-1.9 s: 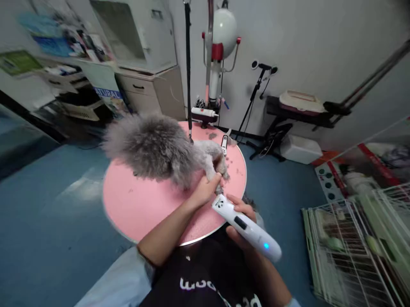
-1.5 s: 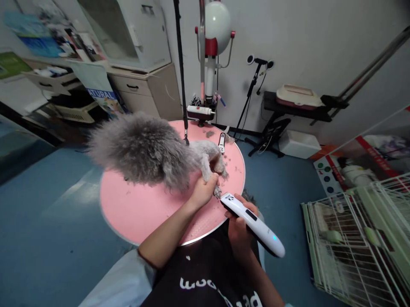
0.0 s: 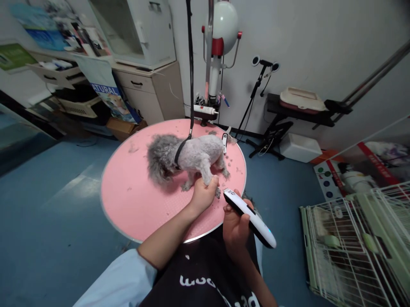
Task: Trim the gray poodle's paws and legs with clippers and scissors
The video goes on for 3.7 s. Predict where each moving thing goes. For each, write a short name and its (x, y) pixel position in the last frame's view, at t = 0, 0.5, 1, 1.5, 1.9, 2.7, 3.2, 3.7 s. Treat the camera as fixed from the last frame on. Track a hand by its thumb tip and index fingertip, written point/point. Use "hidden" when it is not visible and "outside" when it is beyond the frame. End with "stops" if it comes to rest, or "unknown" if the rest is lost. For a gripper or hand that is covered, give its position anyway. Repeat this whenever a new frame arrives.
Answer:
large white electric clipper: (250, 217) (249, 240) (229, 264) (228, 252) (223, 232) (235, 217) (226, 185) (225, 199)
gray poodle: (190, 156) (187, 155) (187, 151) (183, 160) (176, 165) (165, 153) (157, 134) (151, 134)
left hand: (218, 176)/(217, 188) (219, 182)/(218, 194) (217, 182)/(216, 193) (215, 182)/(215, 193) (200, 180)/(200, 189) (217, 157)/(219, 159) (223, 160)/(220, 164) (229, 160)/(220, 161)
right hand: (249, 215)/(244, 201) (228, 229)/(238, 217) (222, 244)/(221, 240) (219, 237)/(220, 229) (211, 240)/(211, 220) (233, 214)/(227, 211) (222, 185)/(219, 183) (216, 196)/(228, 186)

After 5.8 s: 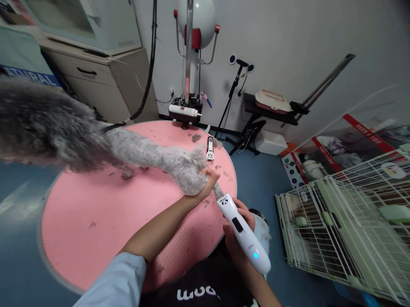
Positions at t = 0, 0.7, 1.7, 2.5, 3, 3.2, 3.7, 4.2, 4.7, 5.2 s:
large white electric clipper: (243, 233) (238, 227) (220, 234) (214, 239) (211, 232) (216, 233) (225, 235) (236, 227) (245, 209) (273, 228)
gray poodle: hidden (112, 141) (109, 140) (117, 133) (118, 135) (116, 135) (119, 136) (117, 136) (119, 136) hidden
right hand: (227, 224)/(238, 212) (222, 226)/(232, 206) (204, 223)/(220, 212) (203, 228)/(215, 222) (201, 221)/(212, 215) (202, 227)/(218, 214) (209, 224)/(221, 212) (220, 222)/(230, 208) (235, 211)/(235, 197) unknown

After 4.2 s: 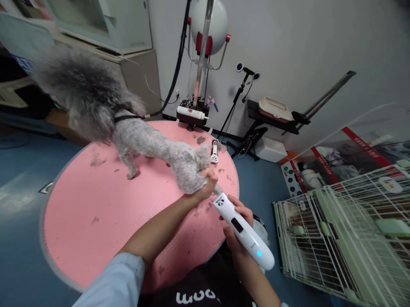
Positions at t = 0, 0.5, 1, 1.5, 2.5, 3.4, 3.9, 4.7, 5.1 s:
large white electric clipper: (243, 230) (252, 213) (282, 233) (346, 277) (238, 212) (237, 189) (207, 176) (215, 194) (213, 190)
gray poodle: (133, 133) (136, 133) hidden hidden (130, 132) (120, 130) (117, 125) (115, 132) (103, 130)
right hand: (228, 224)/(237, 211) (242, 215)/(242, 201) unknown

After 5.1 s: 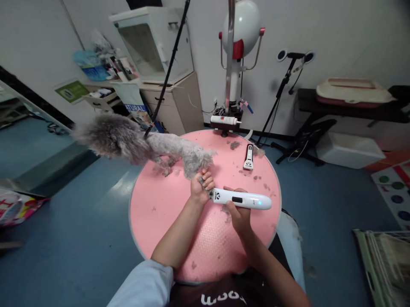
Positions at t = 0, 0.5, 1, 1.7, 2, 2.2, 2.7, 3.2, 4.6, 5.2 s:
large white electric clipper: (242, 200) (238, 194) (238, 194) (241, 219) (227, 231) (223, 230) (229, 227) (237, 225) (221, 230) (228, 225)
gray poodle: (154, 146) (151, 145) (149, 144) (148, 145) (146, 145) stops
left hand: (206, 173)/(203, 173) (206, 174)/(202, 173) (205, 174)/(200, 173) (203, 175)/(199, 173) (204, 175)/(199, 173) (203, 175)/(200, 173) (205, 175)/(201, 173) (204, 166)/(207, 168) (199, 165)/(202, 168) (199, 166)/(202, 168)
right hand: (228, 200)/(235, 192) (235, 193)/(234, 188) (233, 198)/(233, 190) (222, 209)/(230, 201) (208, 226)/(222, 205) (204, 225)/(217, 208) (214, 217)/(222, 208) (221, 220)/(226, 208) (210, 221)/(219, 211) (216, 217)/(220, 208)

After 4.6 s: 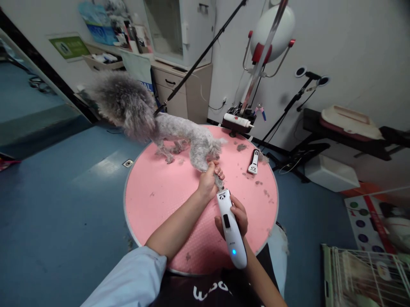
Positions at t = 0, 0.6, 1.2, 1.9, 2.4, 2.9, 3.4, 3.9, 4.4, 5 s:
large white electric clipper: (231, 228) (239, 223) (245, 221) (234, 205) (239, 191) (256, 210) (242, 215) (253, 206) (235, 213) (231, 213)
left hand: (213, 160)/(216, 164) (213, 160)/(216, 163) (213, 160)/(216, 162) (218, 160)/(220, 163) (223, 181)/(226, 176) (230, 169)/(228, 170) (232, 169)/(228, 169) (231, 168)/(232, 171) (232, 168)/(229, 171) (230, 167)/(227, 174)
right hand: (217, 216)/(231, 209) (226, 214)/(234, 206) (229, 212)/(239, 203) (221, 207)/(222, 199) (225, 193)/(226, 187) (241, 202)/(249, 193) (228, 204)/(243, 197) (240, 198)/(252, 188) (221, 205)/(235, 194) (233, 203)/(223, 199)

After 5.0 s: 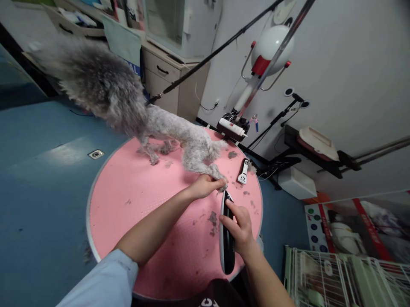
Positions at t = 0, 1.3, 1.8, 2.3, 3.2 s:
large white electric clipper: (227, 233) (223, 230) (219, 225) (220, 225) (223, 226)
right hand: (228, 221)/(218, 217) (213, 218)/(226, 215) (212, 213)/(224, 210) unknown

